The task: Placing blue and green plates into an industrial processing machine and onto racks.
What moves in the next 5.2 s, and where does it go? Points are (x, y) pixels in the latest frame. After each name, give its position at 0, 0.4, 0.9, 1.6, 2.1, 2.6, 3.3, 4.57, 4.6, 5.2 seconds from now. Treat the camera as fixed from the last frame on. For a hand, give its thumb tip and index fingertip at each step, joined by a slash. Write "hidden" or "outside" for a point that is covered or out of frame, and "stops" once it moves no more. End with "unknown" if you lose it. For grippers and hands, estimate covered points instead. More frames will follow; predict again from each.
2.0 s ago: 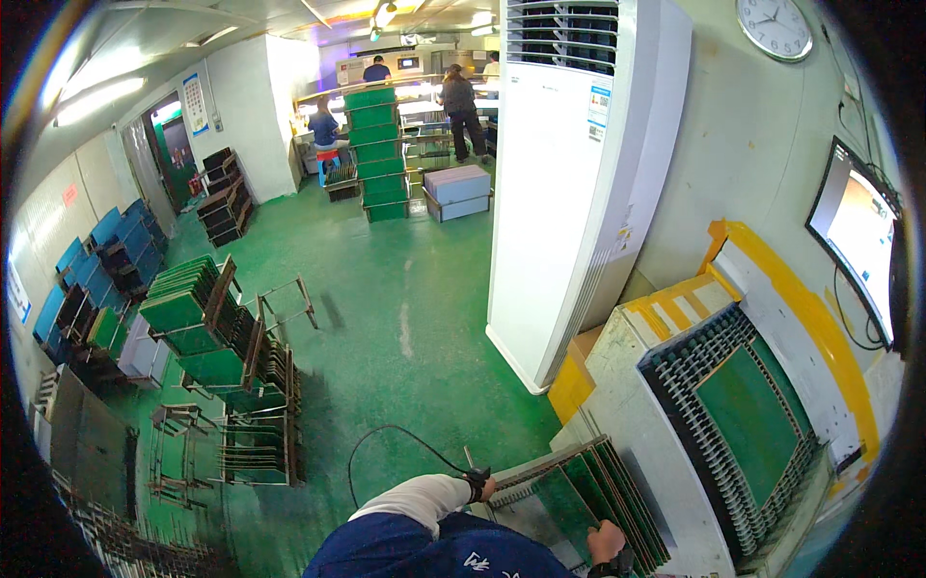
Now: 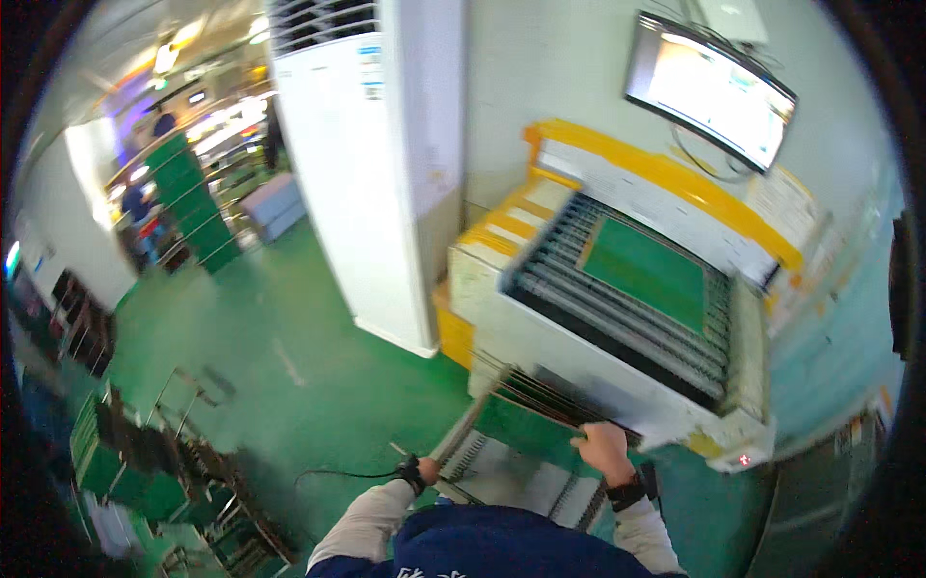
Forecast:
green circuit board panel: (532, 431) (629, 392) (671, 375) (662, 344) (666, 338) (669, 334) (666, 323) (666, 308) stops
left hand: (436, 478)/(428, 475) (436, 475)/(429, 472) (430, 473)/(424, 472) (429, 473)/(418, 473) (427, 473)/(420, 472) (427, 476)/(419, 474) (419, 476)/(414, 473) stops
right hand: (577, 444)/(588, 438) (656, 434)/(654, 426) (644, 426)/(645, 420) (615, 398)/(601, 401) (618, 389)/(607, 392) (622, 385)/(608, 389) (622, 376)/(610, 380) (573, 439)/(579, 435) (569, 441)/(577, 434) (567, 450)/(573, 452)

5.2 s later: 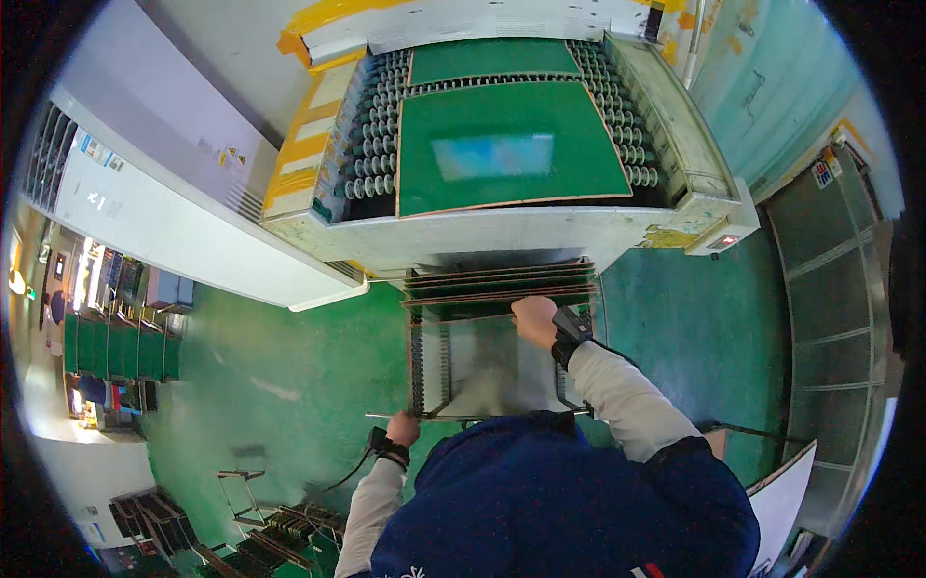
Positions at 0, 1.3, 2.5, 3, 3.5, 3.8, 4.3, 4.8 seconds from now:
left hand: (413, 418)/(409, 419) (414, 416)/(412, 414) (439, 419)/(431, 421) (447, 404)/(443, 405) stops
right hand: (517, 319)/(525, 318) (606, 354)/(606, 363) (512, 329)/(514, 316) (522, 318)/(528, 311) (520, 320)/(526, 310) (520, 317)/(527, 302) (520, 313)/(526, 296) (518, 320)/(524, 301)

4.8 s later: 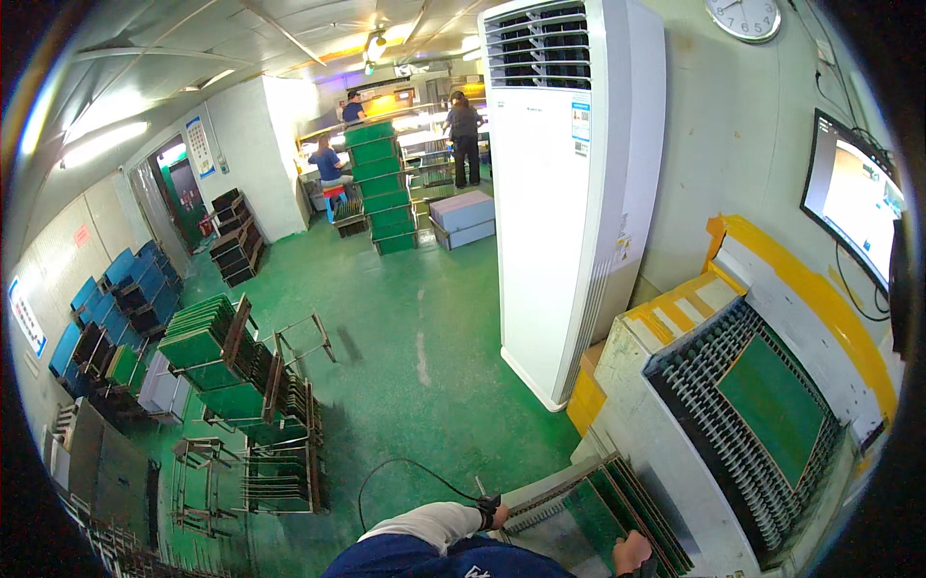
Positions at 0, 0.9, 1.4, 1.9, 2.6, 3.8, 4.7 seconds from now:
green circuit board panel: (596, 522) (596, 523) (595, 521) (596, 521) (597, 521) (699, 495) (739, 473)
right hand: (621, 542)/(634, 537) (620, 542)/(633, 537) (621, 540)/(629, 541) (618, 543)/(628, 541) (619, 544)/(628, 543) (714, 551)/(722, 539) (727, 508)/(724, 507)

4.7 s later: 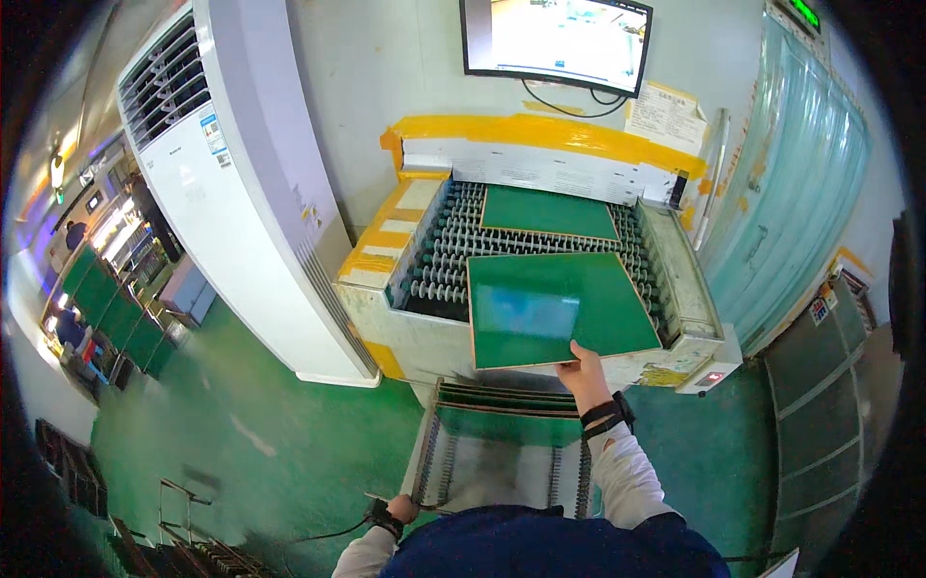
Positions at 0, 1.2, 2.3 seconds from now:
green circuit board panel: (557, 308) (550, 279) (547, 271)
right hand: (576, 339)/(572, 341) (547, 322)/(541, 323) (528, 344)/(533, 327)

